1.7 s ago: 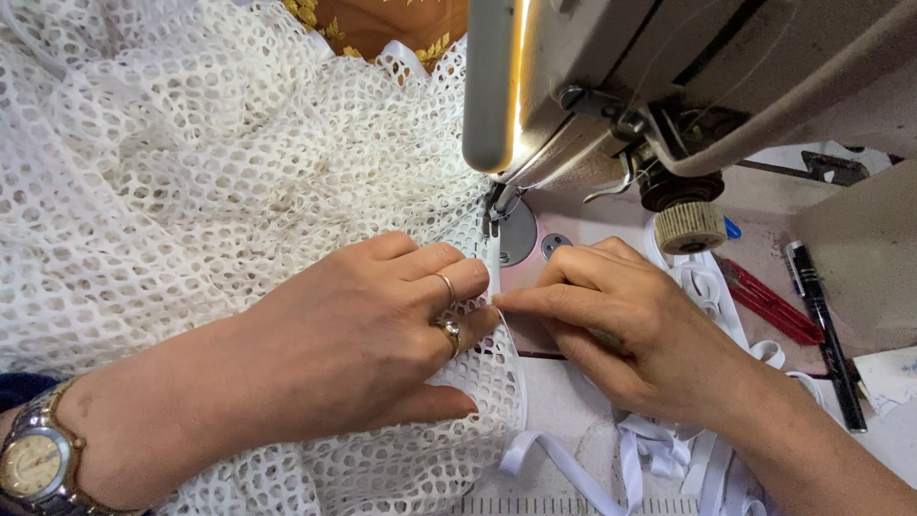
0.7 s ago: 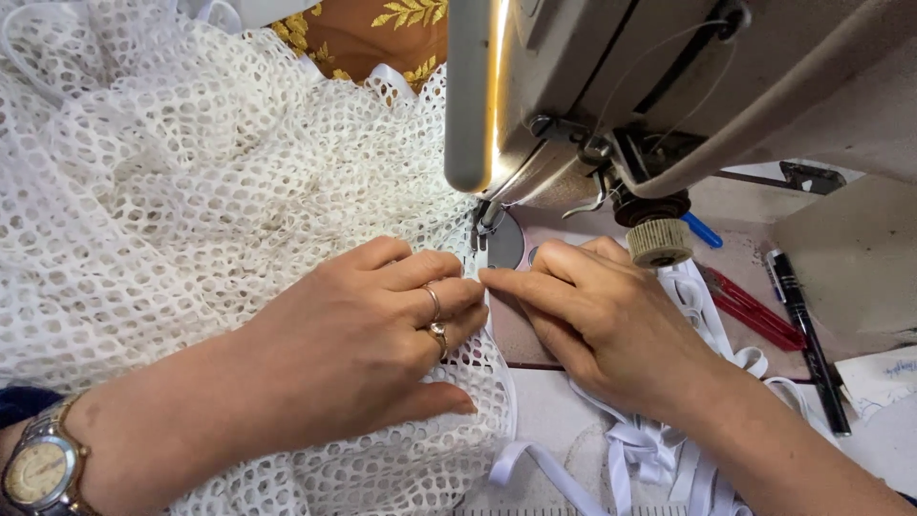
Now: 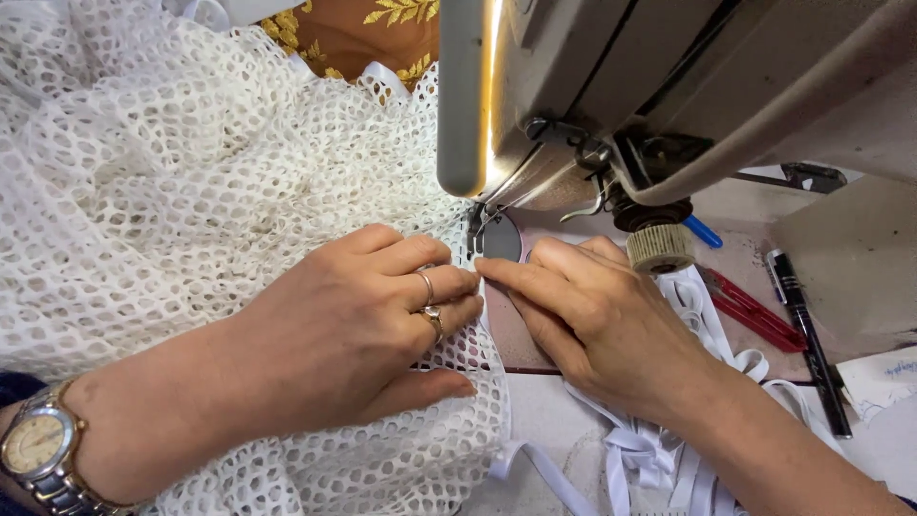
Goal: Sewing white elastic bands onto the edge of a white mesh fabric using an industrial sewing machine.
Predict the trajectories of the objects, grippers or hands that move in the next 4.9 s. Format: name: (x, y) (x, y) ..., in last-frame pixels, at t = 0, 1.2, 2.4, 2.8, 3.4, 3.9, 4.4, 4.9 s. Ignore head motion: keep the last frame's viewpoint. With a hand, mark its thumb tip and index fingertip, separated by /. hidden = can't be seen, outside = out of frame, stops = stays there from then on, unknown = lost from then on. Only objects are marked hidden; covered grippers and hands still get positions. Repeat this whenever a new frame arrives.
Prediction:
white mesh fabric: (241, 201) (221, 191) (222, 222) (229, 226) stops
white elastic band: (628, 444) (624, 452) (617, 486) (612, 481) (609, 480) (608, 478) (614, 456) (612, 459)
left hand: (471, 394)/(456, 311) (452, 341)/(463, 278) (434, 433)/(475, 334) (410, 426)/(459, 333) (414, 416)/(468, 337) (411, 415)/(460, 346) (418, 414)/(481, 336) (414, 404)/(477, 334)
right hand: (524, 301)/(480, 267) (541, 314)/(492, 297) (547, 384)/(504, 376) (534, 384)/(488, 375) (530, 384)/(493, 374) (532, 384)/(491, 372) (549, 330)/(497, 320) (523, 349)/(482, 333)

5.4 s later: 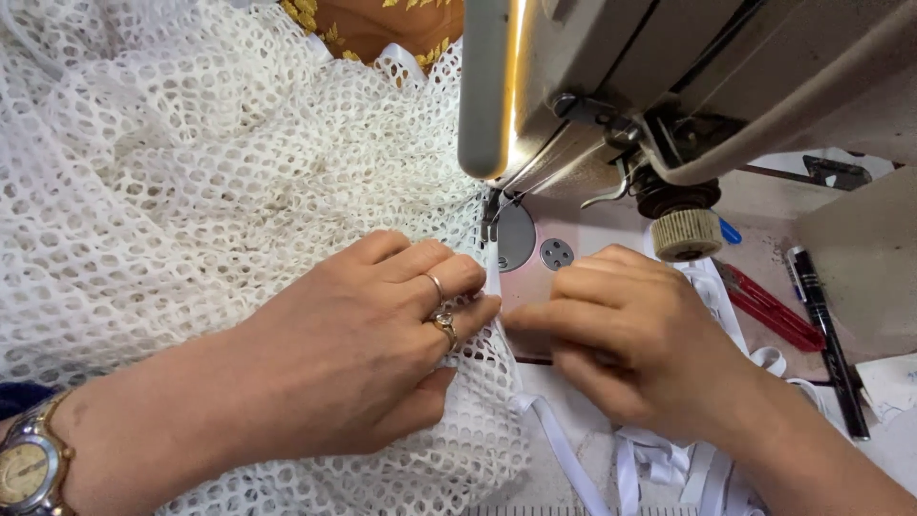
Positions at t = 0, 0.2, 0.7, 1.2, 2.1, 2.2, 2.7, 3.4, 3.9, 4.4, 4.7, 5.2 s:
white mesh fabric: (255, 198) (256, 191) (262, 188) (262, 188) (217, 194) (207, 194) (173, 231) (201, 197) (228, 198) (241, 202) stops
white elastic band: (633, 447) (638, 433) (642, 436) (641, 437) (658, 482) (664, 466) (757, 422) (677, 471) (662, 456) (661, 463) (656, 464) (657, 473)
left hand: (440, 370)/(477, 316) (440, 361)/(479, 309) (430, 371)/(485, 308) (434, 355)/(487, 283) (433, 337)/(496, 288) (445, 348)/(515, 289) (568, 438)/(566, 401) (453, 362)/(459, 337) (496, 438)/(481, 344) (450, 403)/(521, 339) (448, 400)/(519, 338) (472, 495)/(498, 347)
right hand: (554, 335)/(513, 324) (554, 292)/(504, 261) (545, 295)/(501, 267) (535, 295)/(497, 259) (546, 395)/(570, 390) (579, 375)/(594, 386) unknown

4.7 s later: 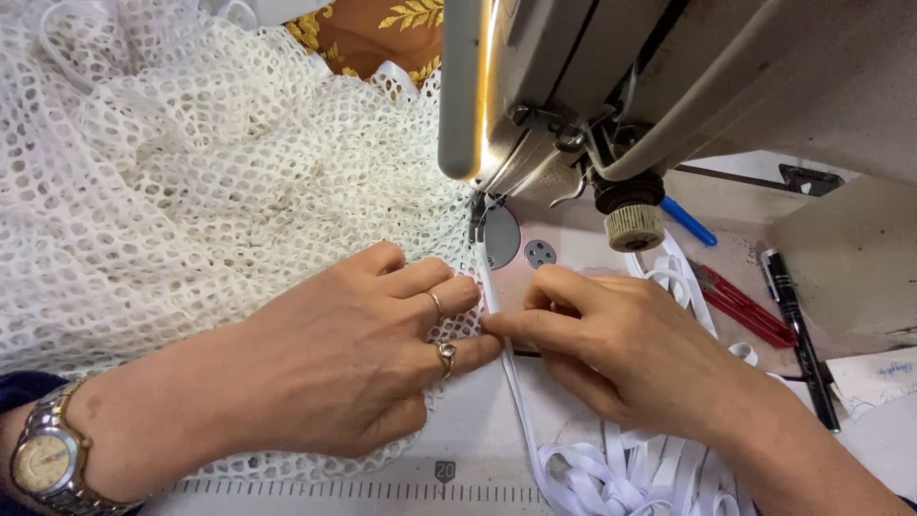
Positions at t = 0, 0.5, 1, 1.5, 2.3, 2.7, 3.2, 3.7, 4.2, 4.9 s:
left hand: (433, 394)/(500, 336) (454, 482)/(480, 344) (486, 427)/(434, 367) (438, 339)/(457, 293) (451, 415)/(462, 321) (447, 410)/(462, 319) (445, 409)/(451, 327) (444, 405)/(468, 327) (440, 408)/(476, 320) (439, 405)/(461, 326)
right hand: (544, 344)/(490, 324) (549, 352)/(500, 338) (542, 361)/(496, 340) (534, 357)/(493, 337) (534, 362)/(498, 338) (536, 361)/(498, 338) (540, 364)/(501, 340) (534, 362)/(498, 337) (546, 321)/(512, 319) (543, 334)/(485, 310)

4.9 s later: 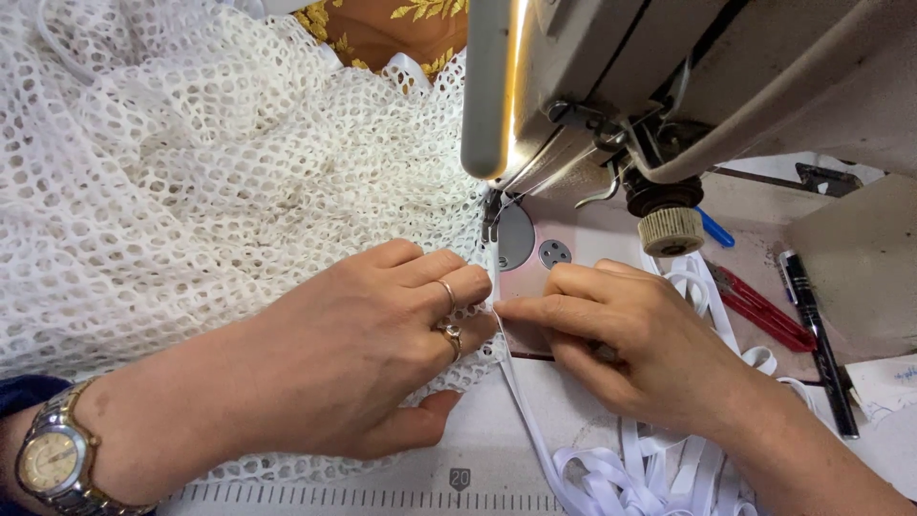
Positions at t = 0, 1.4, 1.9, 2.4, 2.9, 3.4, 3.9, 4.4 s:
white mesh fabric: (254, 201) (277, 180) (279, 183) (274, 176) (255, 185) (252, 183) (248, 215) (230, 235)
white elastic band: (633, 456) (639, 440) (641, 441) (639, 438) (641, 457) (659, 464) (709, 510) (743, 448)
left hand: (451, 409)/(474, 327) (455, 377)/(496, 319) (456, 368)/(497, 305) (474, 335)/(494, 287) (460, 343)/(495, 282) (469, 352)/(518, 282) (562, 377)/(559, 367) outside/(603, 511)
right hand: (557, 335)/(498, 311) (541, 299)/(498, 264) (536, 297)/(500, 263) (536, 296)/(500, 255) (557, 344)/(496, 329) (628, 351)/(580, 362) (591, 487)/(632, 451) (710, 434)/(710, 432)

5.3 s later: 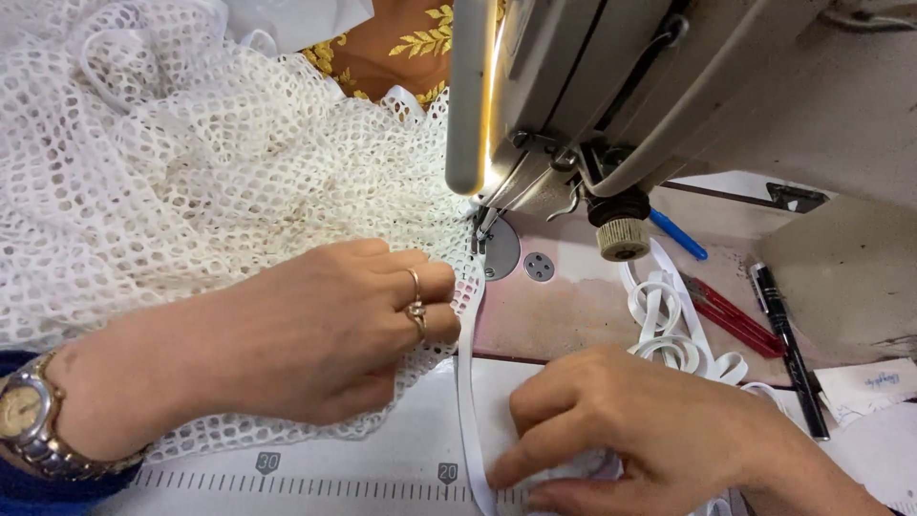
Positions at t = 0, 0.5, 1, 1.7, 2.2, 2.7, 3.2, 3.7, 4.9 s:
white mesh fabric: (241, 204) (261, 202) (274, 202) (278, 202) (276, 204) (279, 196) (298, 190) (273, 203) (263, 209)
white elastic band: (662, 344) (657, 337) (654, 311) (621, 424) (621, 435) (622, 452) (625, 465) (625, 467) (620, 439)
left hand: (386, 365)/(407, 352) (454, 400)/(433, 352) (456, 333)/(430, 340) (432, 337)/(440, 332) (428, 345)/(454, 331) (425, 416)/(411, 330) (442, 361)/(429, 347) (428, 340)/(445, 345) (447, 342)/(464, 324)
right hand: (524, 498)/(492, 494) (495, 500)/(485, 426) (536, 370)/(515, 377) (545, 329)/(497, 319) (523, 355)/(486, 348) (520, 370)/(489, 353) (518, 378)/(498, 372) (523, 382)/(496, 370) (520, 349)/(479, 320)

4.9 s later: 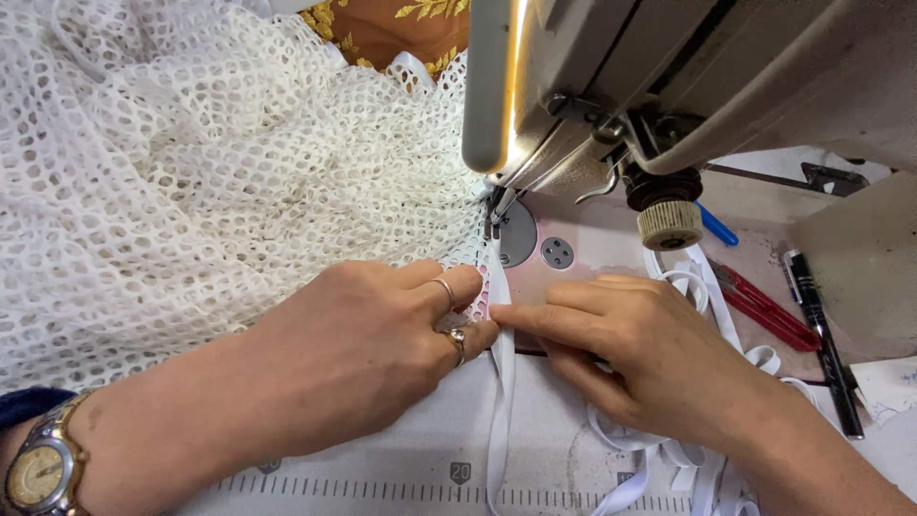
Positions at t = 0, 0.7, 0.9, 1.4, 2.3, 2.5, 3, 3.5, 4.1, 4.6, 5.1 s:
left hand: (460, 338)/(478, 318) (512, 392)/(450, 348) (466, 336)/(493, 277) (446, 340)/(473, 292) (444, 341)/(460, 313) (443, 336)/(456, 315) (445, 331)/(462, 315) (446, 338)/(491, 305) (455, 325)/(478, 308) (480, 325)/(442, 326) (446, 324)/(460, 311)
right hand: (538, 345)/(494, 314) (549, 348)/(504, 324) (550, 345)/(509, 324) (544, 343)/(510, 323) (542, 354)/(518, 346) (541, 359)/(507, 340) (539, 357)/(507, 343) (556, 318)/(524, 311) (552, 324)/(502, 298) (560, 327)/(505, 303) (545, 327)/(497, 307)

